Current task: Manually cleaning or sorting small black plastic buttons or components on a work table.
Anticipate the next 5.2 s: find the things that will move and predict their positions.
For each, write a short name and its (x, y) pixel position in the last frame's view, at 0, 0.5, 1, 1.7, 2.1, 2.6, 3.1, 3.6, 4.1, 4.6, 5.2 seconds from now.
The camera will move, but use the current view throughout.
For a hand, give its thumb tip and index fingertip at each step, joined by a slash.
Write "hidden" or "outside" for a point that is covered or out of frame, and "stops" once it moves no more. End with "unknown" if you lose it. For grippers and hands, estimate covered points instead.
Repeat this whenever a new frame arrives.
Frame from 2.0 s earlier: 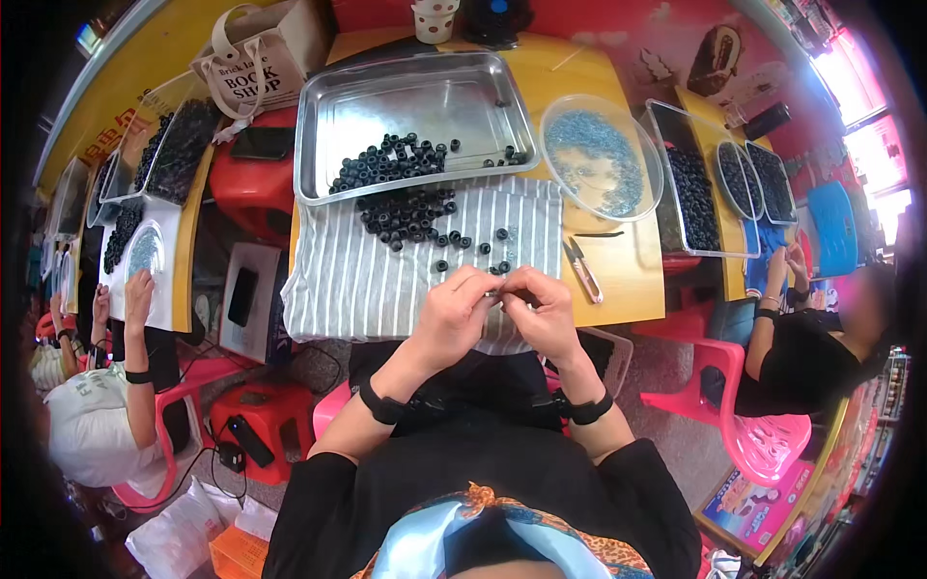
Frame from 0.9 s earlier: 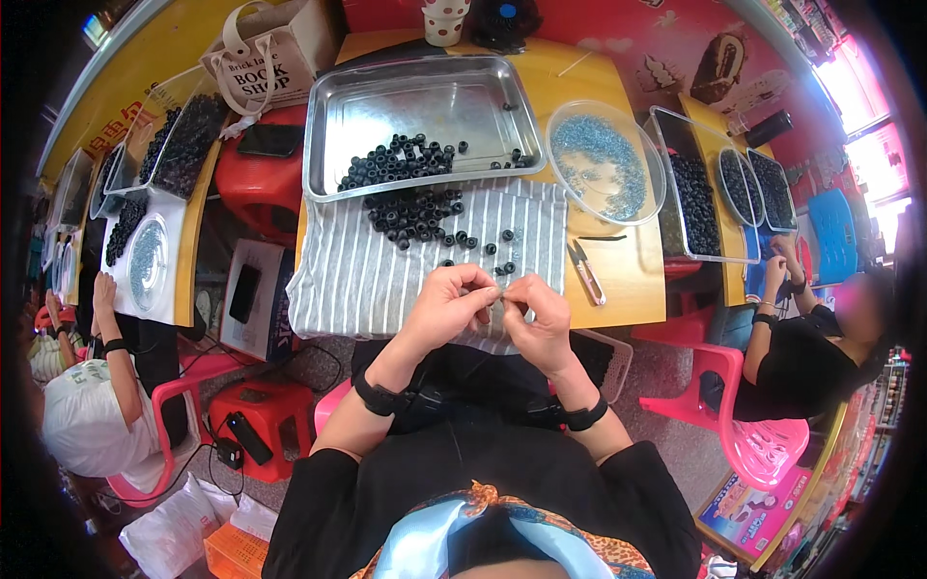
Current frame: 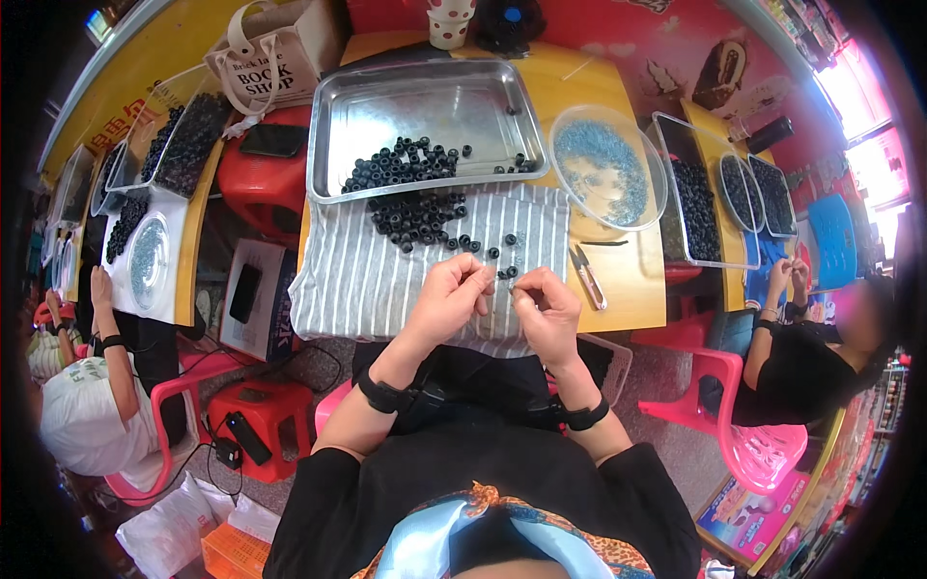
small black plastic button: hidden hidden (442, 238) (478, 314) (485, 329) (461, 298) (471, 298) (473, 304) (462, 311) (473, 307) (475, 307)
left hand: (489, 269)/(488, 286) (500, 293)/(507, 289) (442, 255)/(446, 242) (478, 324)/(477, 310) (480, 336)/(484, 321) (452, 300)/(464, 289) (460, 300)/(471, 286) (464, 305)/(475, 293) (459, 308)/(470, 276) (462, 305)/(473, 274) (465, 307)/(471, 285)
right hand: (517, 292)/(520, 290) (512, 295)/(512, 294) (509, 315)/(513, 314) (488, 324)/(489, 320) (493, 339)/(497, 336) (500, 289)/(497, 283) (481, 313)/(488, 307) (478, 320)/(486, 308) (466, 322)/(460, 299) (480, 317)/(467, 291) (478, 313)/(473, 296)

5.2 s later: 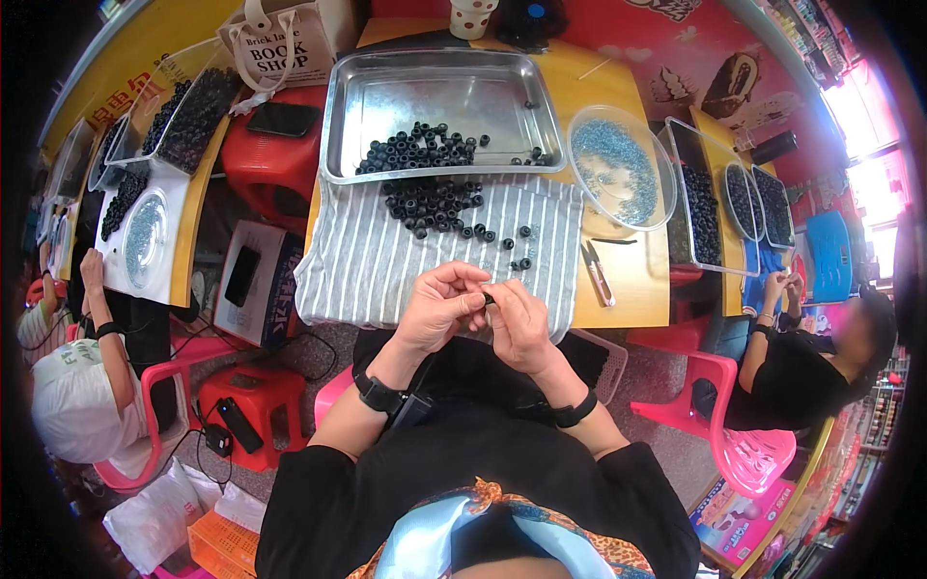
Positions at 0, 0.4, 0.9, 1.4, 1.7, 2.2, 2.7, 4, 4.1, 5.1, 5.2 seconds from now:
small black plastic button: hidden hidden (502, 245) (473, 269) (468, 276) (474, 281) (463, 270) (471, 275) (472, 274) (480, 302) (480, 302)
left hand: (478, 297)/(484, 276) (476, 292)/(486, 268) (446, 261)/(452, 251) (462, 271)/(468, 258) (459, 277)/(465, 267) (465, 280)/(472, 274) (452, 270)/(464, 257) (460, 274)/(475, 263) (461, 274)/(476, 264) (474, 295)/(486, 261) (474, 296)/(486, 262)
right hand: (490, 304)/(487, 286) (632, 250)/(641, 235) (502, 256)/(501, 236) (483, 281)/(484, 266) (480, 284)/(482, 278) (485, 286)/(484, 280) (546, 275)/(543, 267) (553, 266)/(558, 263) (554, 266)/(558, 261) (485, 313)/(478, 298) (484, 314)/(476, 299)

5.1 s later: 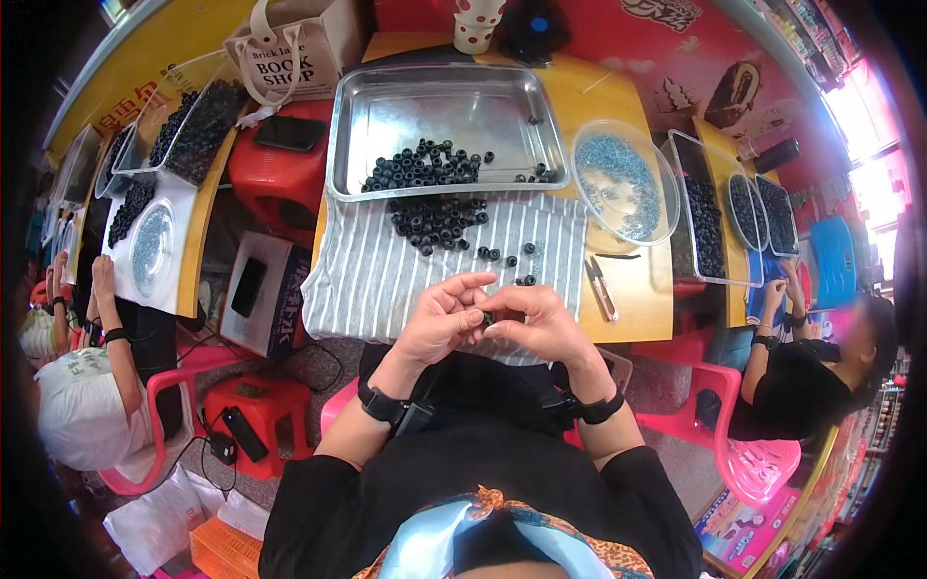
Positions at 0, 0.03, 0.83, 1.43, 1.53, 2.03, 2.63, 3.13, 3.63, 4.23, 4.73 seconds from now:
small black plastic button: hidden hidden hidden hidden hidden hidden hidden (492, 289) (500, 298) (498, 313) (491, 292)
left hand: (481, 310)/(493, 276) (481, 311)/(493, 277) (493, 293)/(499, 276) (481, 291)/(490, 261) (476, 288)/(483, 264) (486, 294)/(493, 281) (526, 286)/(529, 276) (484, 288)/(497, 273) (492, 293)/(505, 290) (489, 306)/(504, 303) (478, 288)/(495, 281)
right hand: (491, 328)/(484, 313) (490, 329)/(483, 314) (694, 241)/(703, 218) (540, 295)/(541, 278) (549, 289)/(549, 277) (537, 300)/(539, 295) (543, 301)/(548, 296) (526, 300)/(529, 295) (509, 310)/(510, 302) (499, 320)/(507, 318) (516, 281)/(524, 278)

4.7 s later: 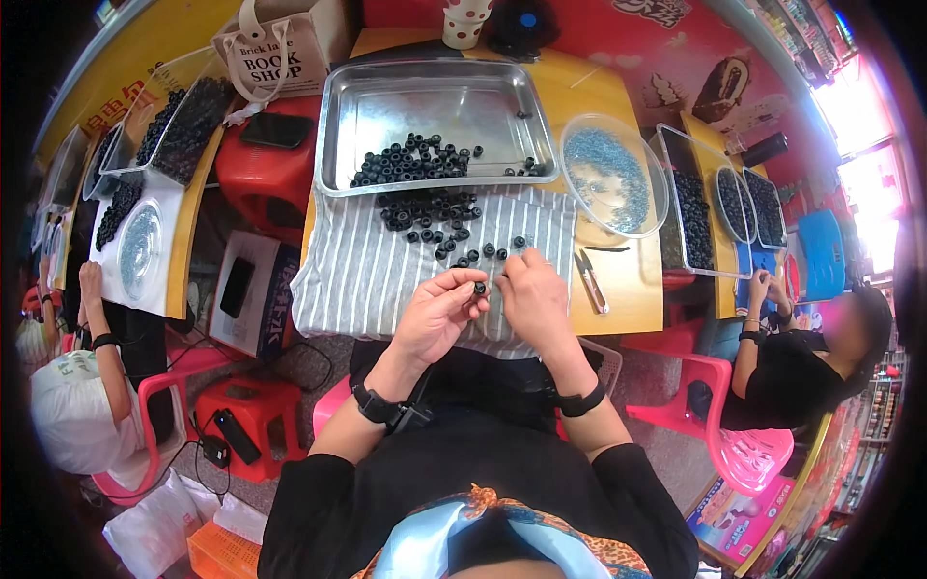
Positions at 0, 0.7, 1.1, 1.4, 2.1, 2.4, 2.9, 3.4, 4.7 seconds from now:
rectangular steel tray: (433, 124) (433, 124) (433, 124) (433, 124) (433, 124) (433, 124) (435, 123) (378, 98) (527, 144)
heap of black plastic buttons: (411, 162) (411, 162) (411, 162) (411, 162) (411, 162) (411, 162) (411, 162) (354, 157) (469, 202)
small black plastic button: (479, 288) (483, 293) (482, 298) (483, 310) (683, 226) hidden hidden hidden hidden
left hand: (467, 284)/(483, 277) (471, 290)/(486, 280) (473, 297)/(484, 274) (475, 305)/(485, 273) (380, 233)/(390, 217) (313, 146)/(310, 145) (336, 155)/(337, 153) (267, 158)/(263, 139) (382, 186)/(370, 165)
right hand: (504, 276)/(513, 273) (486, 303)/(491, 299) (481, 311)/(484, 292) (480, 320)/(475, 300) (669, 230)/(676, 224) (679, 214)/(688, 208) (644, 228)/(645, 225) (531, 261)/(533, 247) (607, 235)/(617, 212)

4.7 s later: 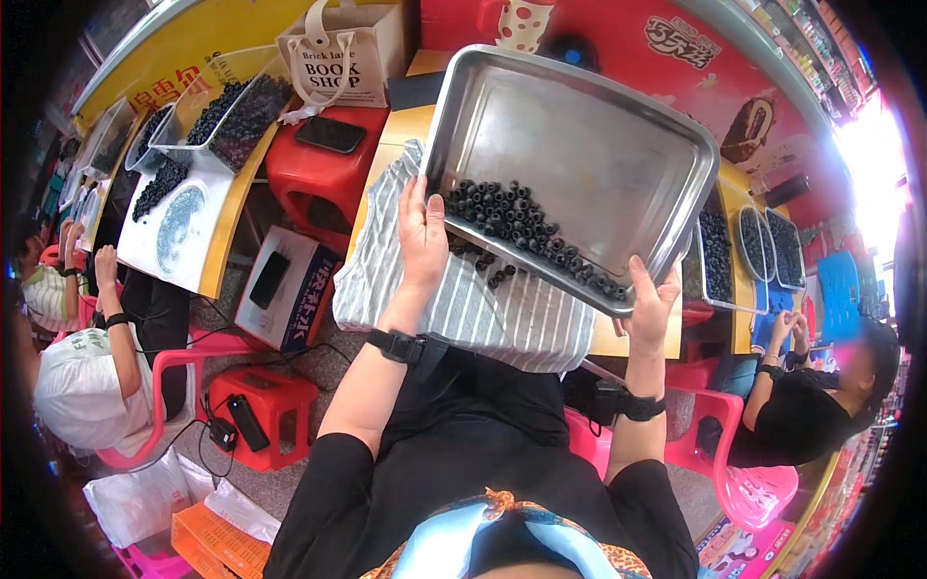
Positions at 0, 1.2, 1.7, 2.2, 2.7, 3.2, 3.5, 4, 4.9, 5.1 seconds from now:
rectangular steel tray: (565, 174) (564, 165) (563, 165) (565, 163) (559, 167) (557, 181) (553, 186) (562, 193) (489, 129) (476, 128)
heap of black plastic buttons: (510, 221) (492, 220) (490, 224) (482, 215) (475, 218) (465, 216) (462, 225) stops
left hand: (432, 197)/(420, 178) (421, 198)/(414, 179) (421, 199)/(416, 180) (471, 294)/(457, 227) (485, 252)/(459, 197) (477, 241)/(446, 195) (471, 239)/(442, 201) (461, 234)/(422, 201) (410, 219)/(390, 202) (410, 229)/(394, 213)
right hand: (633, 261)/(644, 241) (641, 256)/(655, 237) (644, 259)/(661, 236) (645, 258)/(657, 242) (642, 263)/(659, 244) (644, 276)/(663, 261) (648, 287)/(666, 273) (665, 297)/(677, 288) (588, 178)/(588, 167) (563, 159)/(565, 156)

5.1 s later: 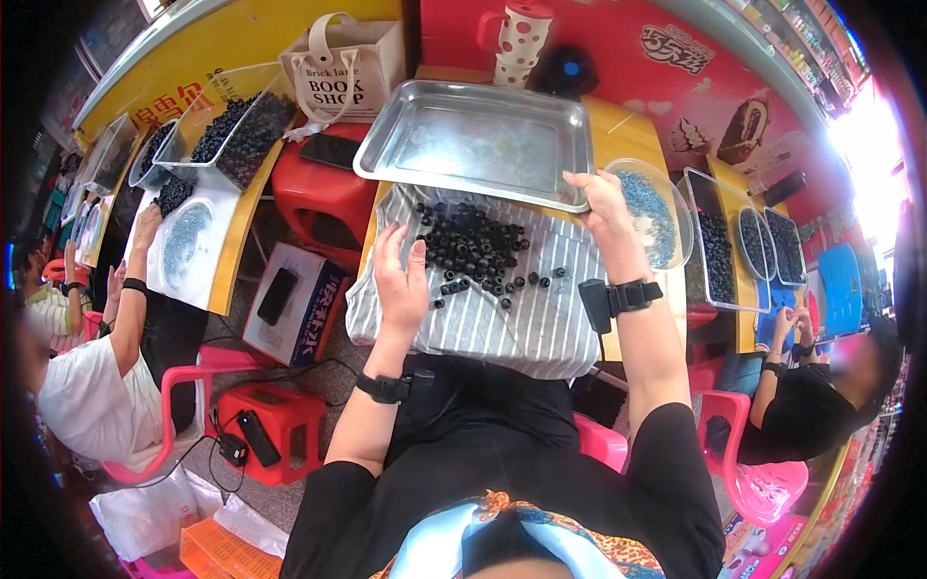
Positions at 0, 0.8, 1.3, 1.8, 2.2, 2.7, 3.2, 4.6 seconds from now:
left hand: (420, 244)/(404, 229) (445, 303)/(430, 266) (436, 262)/(414, 226) (430, 221)/(411, 191) (429, 208)/(406, 180) (411, 209)/(388, 180) (444, 290)/(431, 280) (423, 253)/(440, 253)
right hand: (567, 171)/(568, 168) (582, 202)/(584, 182) (588, 275)/(587, 251) (586, 265)/(586, 241) (582, 251)/(585, 228) (583, 253)/(585, 228) (563, 299)/(563, 281) (555, 268)/(555, 262)

